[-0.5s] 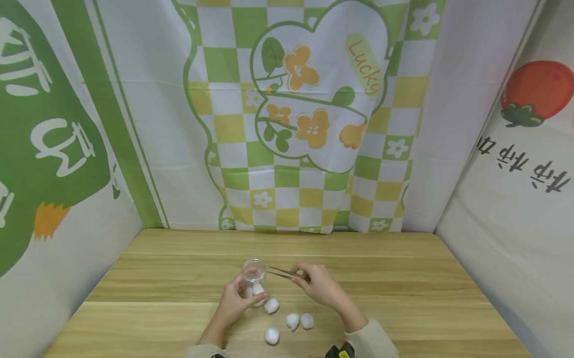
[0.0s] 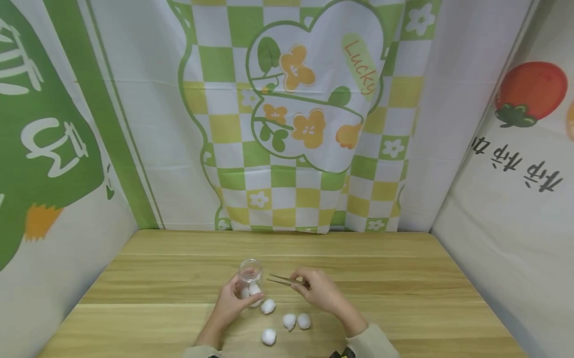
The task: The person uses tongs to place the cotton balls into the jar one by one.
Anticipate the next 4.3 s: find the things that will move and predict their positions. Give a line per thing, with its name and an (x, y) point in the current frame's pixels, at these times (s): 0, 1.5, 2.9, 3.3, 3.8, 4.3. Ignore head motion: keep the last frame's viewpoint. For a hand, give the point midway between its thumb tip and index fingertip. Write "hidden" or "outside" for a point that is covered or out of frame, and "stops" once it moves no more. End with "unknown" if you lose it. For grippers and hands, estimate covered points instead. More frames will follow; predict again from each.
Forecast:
metal tongs: (287, 280) (287, 305) (287, 303) (288, 300) (290, 297) (291, 291)
white cotton ball: (268, 306) (268, 306) (269, 305) (270, 301) (272, 296) (273, 289)
right hand: (283, 281) (284, 304) (283, 303) (285, 300) (287, 295) (289, 290)

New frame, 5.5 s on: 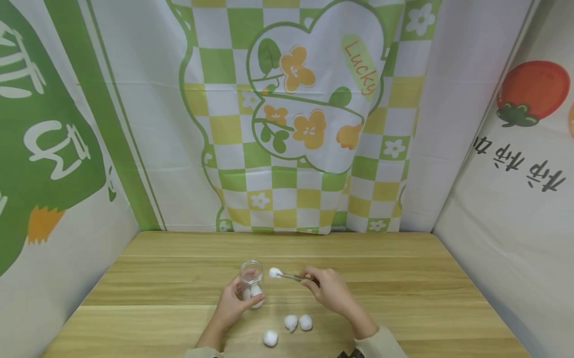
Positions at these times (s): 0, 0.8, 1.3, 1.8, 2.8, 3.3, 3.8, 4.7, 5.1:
metal tongs: (295, 277) (294, 272) (289, 273) (286, 274) (287, 275) (290, 276) (293, 279) (298, 298) (298, 306)
white cotton ball: (275, 272) (273, 267) (267, 267) (264, 269) (264, 294) hidden hidden hidden hidden
right hand: (292, 278) (290, 274) (287, 274) (282, 275) (284, 277) (287, 277) (290, 280) (293, 297) (295, 304)

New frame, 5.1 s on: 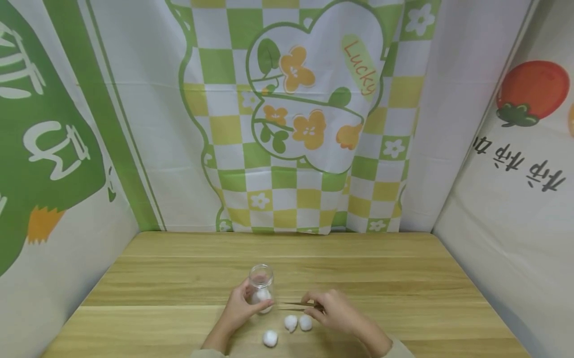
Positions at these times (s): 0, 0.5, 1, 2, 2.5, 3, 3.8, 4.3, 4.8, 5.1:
metal tongs: (298, 306) (296, 323) (293, 330) (290, 334) (290, 327) (290, 327) (292, 313) (291, 303) (293, 292) (291, 288)
white cotton ball: (270, 339) (270, 339) (270, 339) (270, 339) (271, 332) (270, 332) (270, 315) (269, 303) (270, 290) (268, 285)
right hand: (294, 305) (293, 321) (290, 327) (287, 331) (289, 326) (289, 325) (290, 312) (290, 303) (290, 293) (289, 289)

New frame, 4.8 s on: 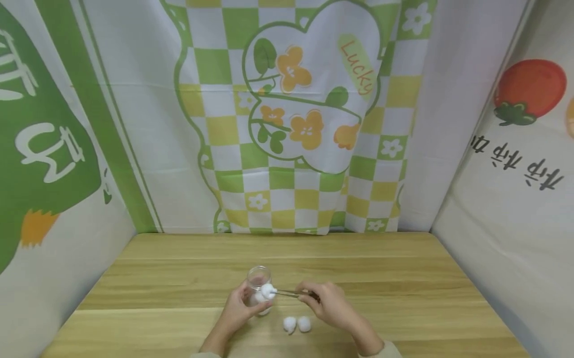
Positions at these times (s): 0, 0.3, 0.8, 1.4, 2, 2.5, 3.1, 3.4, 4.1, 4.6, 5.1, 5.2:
metal tongs: (291, 293) (290, 290) (286, 282) (285, 278) (285, 280) (285, 279) (292, 278) (301, 277) (311, 302) (319, 306) (324, 314) (325, 313)
white cotton ball: (268, 291) (266, 287) (263, 278) (260, 272) (261, 274) (262, 273) hidden hidden hidden hidden hidden hidden
right hand: (289, 294) (288, 290) (284, 283) (280, 280) (281, 281) (282, 280) (286, 279) (298, 278) (308, 300) (317, 304) (320, 310) (320, 311)

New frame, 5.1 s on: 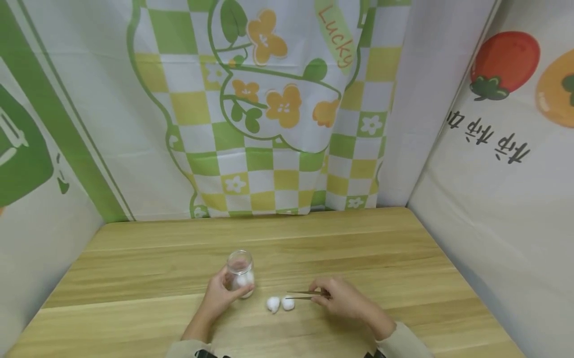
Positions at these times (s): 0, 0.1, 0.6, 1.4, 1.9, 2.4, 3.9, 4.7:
clear glass jar: (241, 272) (241, 273) (241, 273) (241, 273) (242, 273) (241, 274) (249, 274) (255, 273)
metal tongs: (306, 295) (306, 295) (307, 296) (305, 301) (303, 302) (302, 299) (303, 281) (300, 269)
white cotton ball: (288, 303) (288, 303) (288, 303) (288, 303) (287, 304) (287, 303) (288, 281) (284, 269)
left hand: (243, 272) (243, 272) (243, 272) (243, 272) (243, 272) (242, 272) (251, 271) (255, 271)
right hand: (302, 292) (302, 293) (304, 294) (301, 298) (298, 300) (298, 297) (300, 281) (297, 270)

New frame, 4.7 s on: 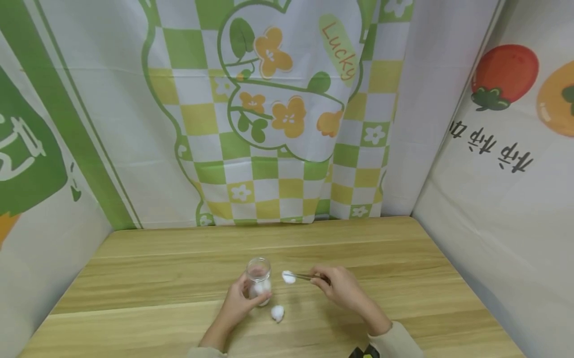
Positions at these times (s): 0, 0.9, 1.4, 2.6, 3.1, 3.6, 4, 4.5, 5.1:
metal tongs: (305, 276) (297, 264) (293, 261) (281, 266) (281, 269) (287, 273) (290, 274) (295, 281) (295, 286)
white cotton ball: (289, 276) (279, 263) (275, 260) (259, 265) (259, 270) hidden hidden hidden hidden
right hand: (302, 277) (293, 266) (290, 263) (274, 267) (273, 269) (282, 273) (284, 274) (290, 281) (293, 285)

